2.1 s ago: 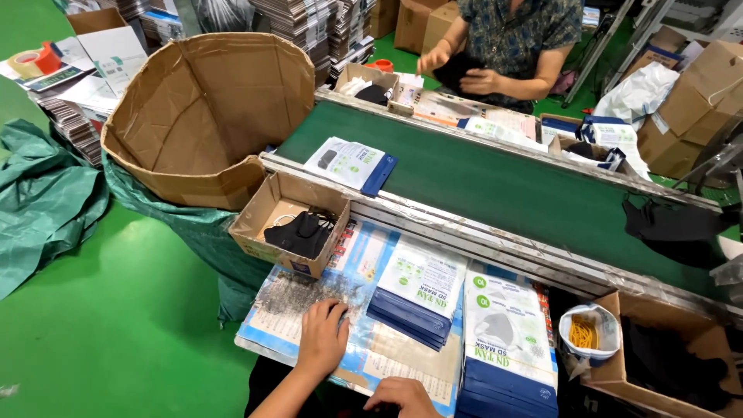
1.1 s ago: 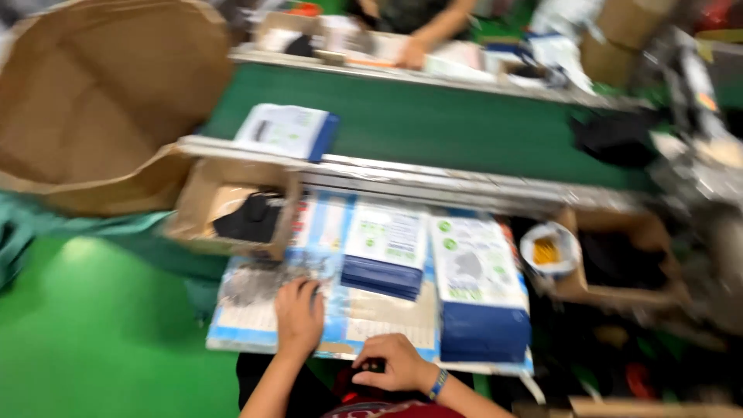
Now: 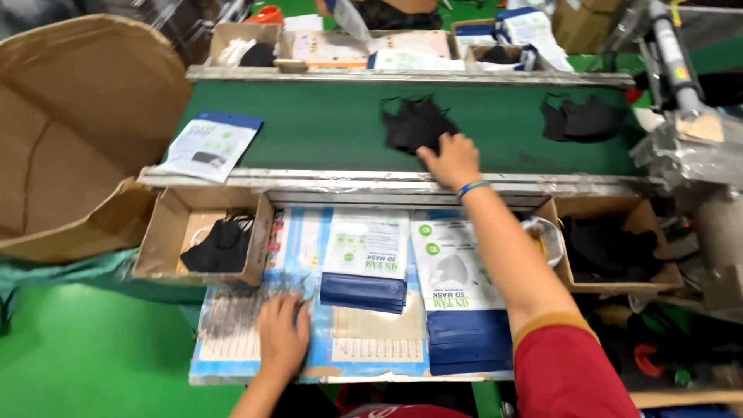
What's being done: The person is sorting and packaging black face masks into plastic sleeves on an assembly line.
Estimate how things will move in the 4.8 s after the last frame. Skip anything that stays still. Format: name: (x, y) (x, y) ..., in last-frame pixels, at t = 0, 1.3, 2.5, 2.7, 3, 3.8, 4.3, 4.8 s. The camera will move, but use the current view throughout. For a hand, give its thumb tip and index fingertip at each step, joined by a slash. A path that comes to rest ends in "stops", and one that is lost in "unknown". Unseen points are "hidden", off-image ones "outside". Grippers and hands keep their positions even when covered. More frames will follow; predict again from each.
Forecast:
bunch of black face masks: (418, 125) (261, 369) (297, 387) (352, 380) (362, 379) (273, 381) (287, 396) hidden
white and blue plastic sleeve: (366, 255) (366, 255) (366, 258) (371, 251) (375, 253) (387, 272) (374, 346) (389, 402)
left hand: (306, 307)/(302, 292) (285, 347)/(262, 296) (313, 355)/(314, 314) (365, 352)/(370, 308) (377, 351)/(385, 326) (324, 308)/(322, 291) (344, 365)/(359, 347) outside
right hand: (422, 152)/(445, 140) (318, 339)/(294, 308) (379, 300)/(380, 296) (382, 297)/(384, 295) (379, 282)/(373, 266) (335, 319)/(331, 288) (328, 416)/(303, 392) outside/(365, 385)

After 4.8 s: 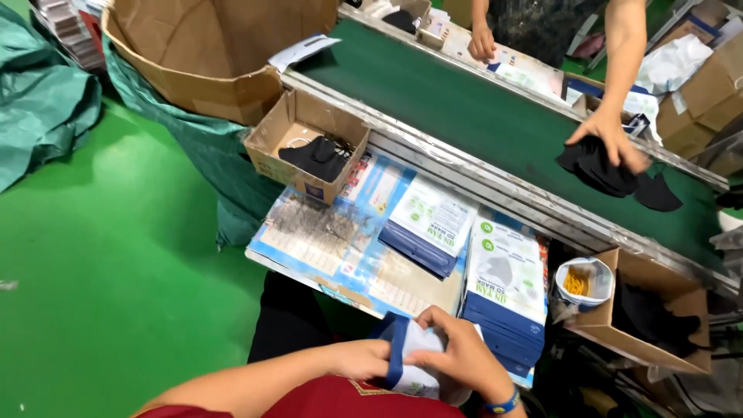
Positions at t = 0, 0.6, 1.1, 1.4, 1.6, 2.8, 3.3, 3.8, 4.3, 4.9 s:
white and blue plastic sleeve: (420, 360) (430, 342) (443, 346) (457, 347) (453, 346) (372, 67) (372, 67) (372, 67) (372, 67) hidden
tall stack of plastic sleeves: (506, 290) (506, 290) (506, 290) (506, 290) (506, 290) (504, 300) (515, 295) (534, 291) (533, 292) (538, 303)
bunch of black face masks: hidden hidden hidden hidden hidden (688, 201) (688, 201) (688, 201) (688, 201) (620, 174)
left hand: (403, 376)/(406, 375) (425, 315)/(431, 280) (429, 326)/(415, 314) (433, 326)/(420, 315) (430, 322)/(420, 313) (385, 251)/(379, 223) (388, 254)/(386, 235) stops
right hand: (410, 358)/(422, 325) (438, 323)/(436, 315) (476, 326)/(477, 324) (482, 332)/(481, 325) (478, 329)/(477, 324) (522, 316)/(550, 308) (466, 312)/(486, 277) (495, 306)/(508, 271) (480, 296)/(507, 272) (574, 196)/(608, 183)

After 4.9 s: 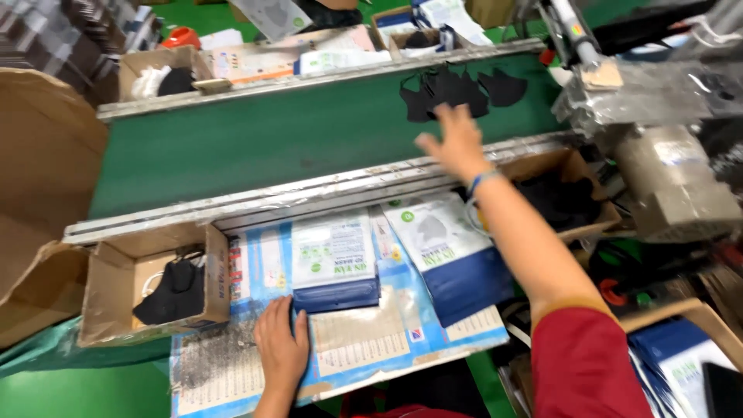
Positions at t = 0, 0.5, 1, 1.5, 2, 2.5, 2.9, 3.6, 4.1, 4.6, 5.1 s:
bunch of black face masks: (445, 93) (302, 137) (310, 135) (301, 317) (318, 353) (323, 353) (324, 338) (310, 411) (351, 359) (365, 365) (317, 354)
white and blue plastic sleeve: (333, 258) (333, 258) (333, 258) (333, 258) (333, 258) (333, 258) (333, 258) (333, 258) (340, 259) (342, 256) (371, 303)
left hand: (302, 313)/(287, 295) (285, 213)/(268, 194) (317, 144)/(278, 122) (303, 335)/(220, 288) (328, 380)/(301, 343) (317, 366)/(300, 326) (327, 361)/(300, 323) outside/(292, 394) (349, 358)/(340, 309) (360, 363)/(363, 343) (306, 354)/(308, 329)
right hand: (421, 141)/(440, 110) (325, 154)/(336, 137) (327, 143)/(336, 126) (329, 335)/(306, 279) (333, 363)/(328, 335) (331, 364)/(316, 326) (339, 350)/(343, 330) (348, 345)/(337, 320) (350, 312)/(354, 309) (339, 302)/(328, 292) (341, 315)/(329, 311)

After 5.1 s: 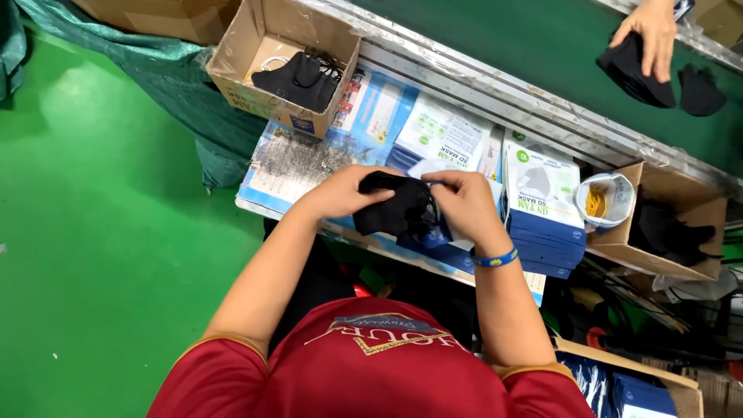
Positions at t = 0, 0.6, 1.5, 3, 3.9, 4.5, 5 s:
bunch of black face masks: (395, 206) (380, 200) (396, 202) hidden hidden hidden hidden
white and blue plastic sleeve: (455, 200) (454, 177) (452, 200) (425, 28) outside stops
white and blue plastic sleeve: hidden (480, 230) (480, 230) (480, 230) (446, 149) (469, 169) (467, 170)
short stack of plastic sleeves: (441, 145) (441, 145) (441, 145) (441, 145) (438, 156) (462, 174) (466, 175)
bunch of black face masks: hidden hidden hidden (720, 98) (720, 98) (720, 98) (660, 62)
left hand: (391, 197)/(401, 180) (386, 203)/(392, 186) (399, 213)/(411, 208) (373, 38)/(373, 35) (418, 133)/(404, 102) (395, 160)/(394, 133) (395, 158)/(392, 136)
right hand: (436, 188)/(425, 179) (395, 217)/(395, 182) (412, 226)/(417, 189) (541, 222)/(542, 204) (446, 183)/(473, 167) (464, 214)/(477, 186) (605, 86)/(638, 73)

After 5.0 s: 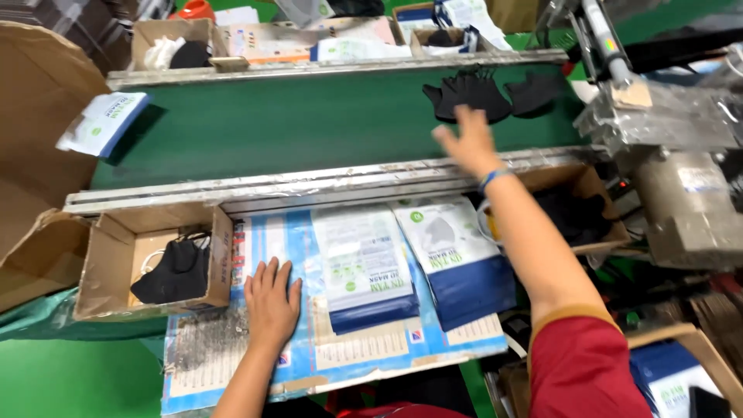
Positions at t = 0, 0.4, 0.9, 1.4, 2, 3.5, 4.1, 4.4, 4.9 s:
white and blue plastic sleeve: (363, 265) (363, 265) (363, 265) (363, 265) (363, 265) (362, 272) (392, 322) (385, 315) (365, 328)
bunch of black face masks: (468, 98) (337, 121) (317, 126) (308, 268) (288, 348) (404, 383) (343, 346) (331, 335) (340, 358)
left hand: (298, 283)/(286, 263) (298, 253)/(292, 242) (316, 125)/(289, 120) (299, 290)/(290, 259) (280, 352)/(268, 318) (395, 383)/(394, 355) (331, 343)/(336, 315) (327, 334)/(325, 310) (330, 350)/(323, 333)
right hand: (438, 136)/(457, 113) (356, 139)/(372, 130) (331, 144)/(346, 128) (344, 283)/(328, 263) (301, 353)/(294, 318) (381, 308)/(370, 296) (364, 309)/(352, 301) (353, 325)/(348, 301) (356, 329)/(346, 301)

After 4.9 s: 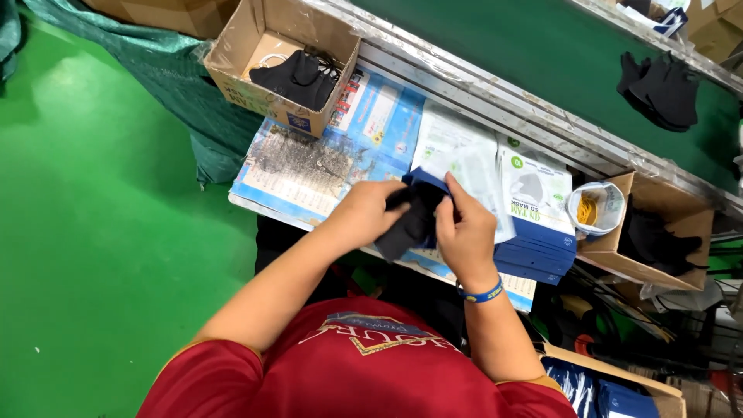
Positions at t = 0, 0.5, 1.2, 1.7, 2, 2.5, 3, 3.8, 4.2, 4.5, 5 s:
white and blue plastic sleeve: (462, 197) (427, 231) (385, 310) (368, 354) (381, 357) (377, 385) (364, 399) outside stops
bunch of black face masks: (411, 218) (383, 197) hidden hidden hidden hidden hidden hidden hidden hidden hidden
left hand: (410, 205)/(409, 190) (400, 217)/(414, 207) (394, 294)/(394, 291) (405, 273)/(404, 254) (404, 270)/(400, 258) (402, 274)/(396, 265) (414, 277)/(411, 265) (357, 65)/(356, 46) (359, 192)/(348, 159) (373, 207)/(376, 174) (368, 212)/(371, 182)
right hand: (441, 202)/(447, 172) (391, 235)/(396, 198) (411, 280)/(408, 260) (434, 247)/(432, 231) (457, 244)/(456, 229) (453, 247)/(452, 236) (446, 251)/(445, 245) (439, 224)/(435, 222) (411, 231)/(406, 230) (415, 225)/(410, 225) (401, 240)/(398, 240)

